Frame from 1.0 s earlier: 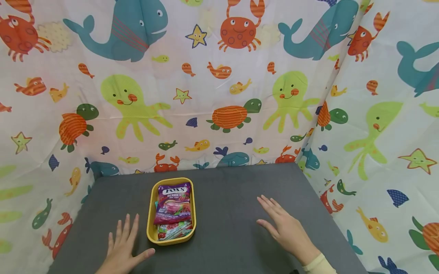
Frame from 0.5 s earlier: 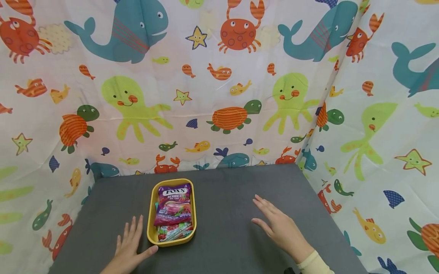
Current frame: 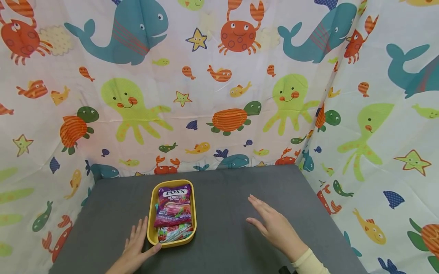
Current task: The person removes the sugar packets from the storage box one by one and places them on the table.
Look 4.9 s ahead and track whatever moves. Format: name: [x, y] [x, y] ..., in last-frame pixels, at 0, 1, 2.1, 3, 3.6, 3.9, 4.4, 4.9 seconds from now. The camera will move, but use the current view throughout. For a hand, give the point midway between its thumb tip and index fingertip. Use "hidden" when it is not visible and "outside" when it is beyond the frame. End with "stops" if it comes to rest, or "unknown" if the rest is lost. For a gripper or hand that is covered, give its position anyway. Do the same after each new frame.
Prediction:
right hand: [248, 209] [234, 208] [218, 203] [206, 199] [197, 199] [193, 199] [184, 201] [180, 204]

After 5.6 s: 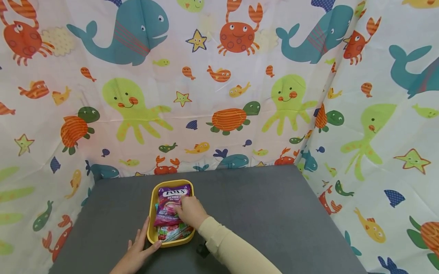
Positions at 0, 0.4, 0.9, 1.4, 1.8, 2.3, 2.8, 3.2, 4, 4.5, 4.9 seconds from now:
purple Fox's berries candy packet: [173, 205] [173, 205] [172, 204] [171, 205] [170, 208] [170, 209] [173, 209] [175, 205] [182, 199] [190, 194] [199, 191]
right hand: [179, 207] [178, 207] [177, 206] [183, 198] [179, 199] [181, 200] [182, 201] [184, 196] [193, 189] [201, 187] [209, 183]

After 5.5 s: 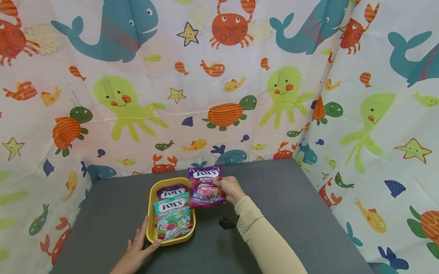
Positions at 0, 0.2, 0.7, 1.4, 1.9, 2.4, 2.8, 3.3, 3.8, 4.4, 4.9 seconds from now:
purple Fox's berries candy packet: [206, 186] [210, 187] [214, 189] [215, 196] stops
right hand: [216, 180] [219, 180] [224, 183] [225, 190] [226, 193] [225, 187] [214, 181] [208, 179] [199, 180] [189, 186] [182, 193]

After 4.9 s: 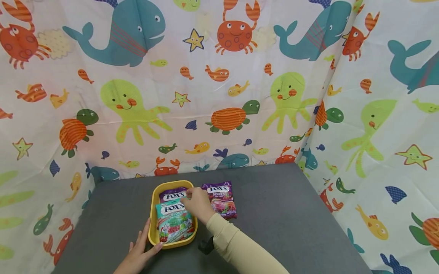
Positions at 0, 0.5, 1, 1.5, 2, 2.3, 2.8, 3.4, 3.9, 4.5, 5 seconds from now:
right hand: [185, 195] [182, 201] [180, 209] [178, 209] [181, 210] [183, 211] [182, 210] [180, 213] [180, 212] [184, 205] [190, 201]

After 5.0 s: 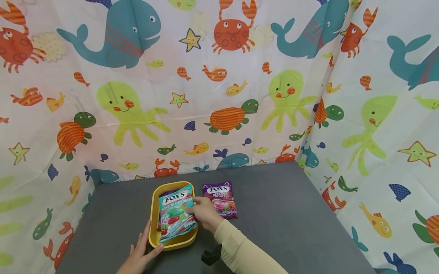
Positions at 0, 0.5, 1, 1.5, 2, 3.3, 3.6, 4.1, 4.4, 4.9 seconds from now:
teal Fox's mint candy packet: [177, 212] [185, 206] [198, 200] [209, 195] [220, 190] [247, 187] [249, 191] [250, 193] stops
right hand: [190, 202] [198, 196] [210, 190] [222, 186] [233, 182] [259, 180] [262, 183] [262, 185] [262, 187] [263, 190]

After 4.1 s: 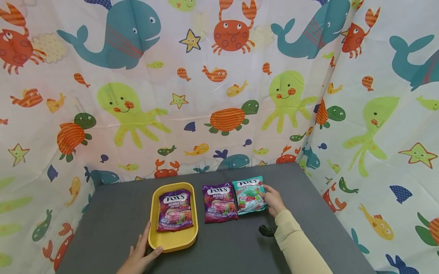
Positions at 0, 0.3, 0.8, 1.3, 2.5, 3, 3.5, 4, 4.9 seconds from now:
right hand: [263, 187] [263, 189] [264, 191] [263, 192] [237, 176] [222, 182] [206, 190] [193, 198] [182, 208]

